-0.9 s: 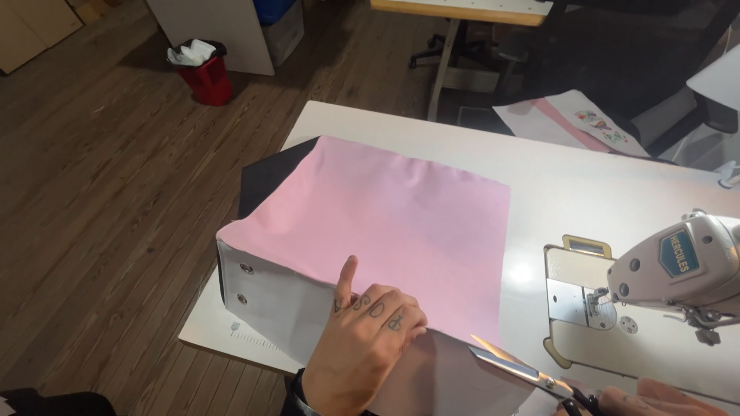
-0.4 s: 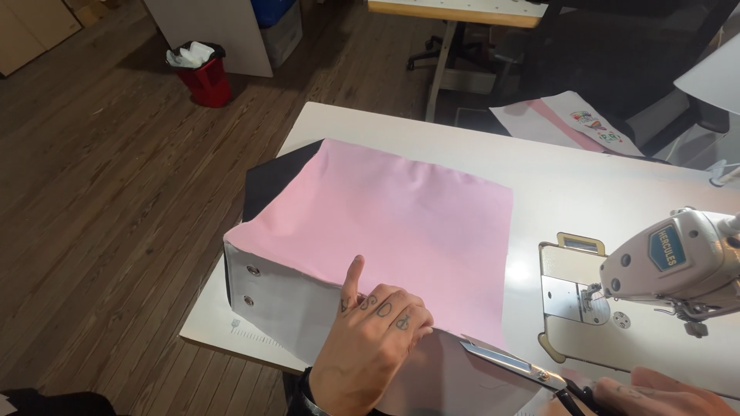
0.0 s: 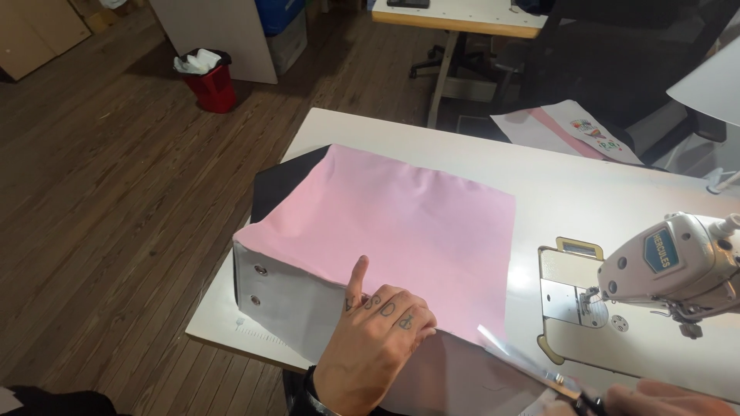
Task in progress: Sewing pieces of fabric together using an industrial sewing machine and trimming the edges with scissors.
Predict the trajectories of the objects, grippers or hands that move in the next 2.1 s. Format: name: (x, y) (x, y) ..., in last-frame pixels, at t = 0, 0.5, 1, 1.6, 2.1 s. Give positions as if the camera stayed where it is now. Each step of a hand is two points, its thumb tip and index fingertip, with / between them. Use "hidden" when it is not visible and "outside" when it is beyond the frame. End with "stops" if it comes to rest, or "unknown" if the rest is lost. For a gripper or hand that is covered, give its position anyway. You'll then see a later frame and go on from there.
black-handled metal scissors: (541, 383) (538, 385) (541, 387) (540, 380) (559, 366)
left hand: (430, 331)/(424, 329) (435, 335)/(434, 337) (439, 338)/(440, 334) (440, 339)/(438, 333) (422, 342)/(421, 302)

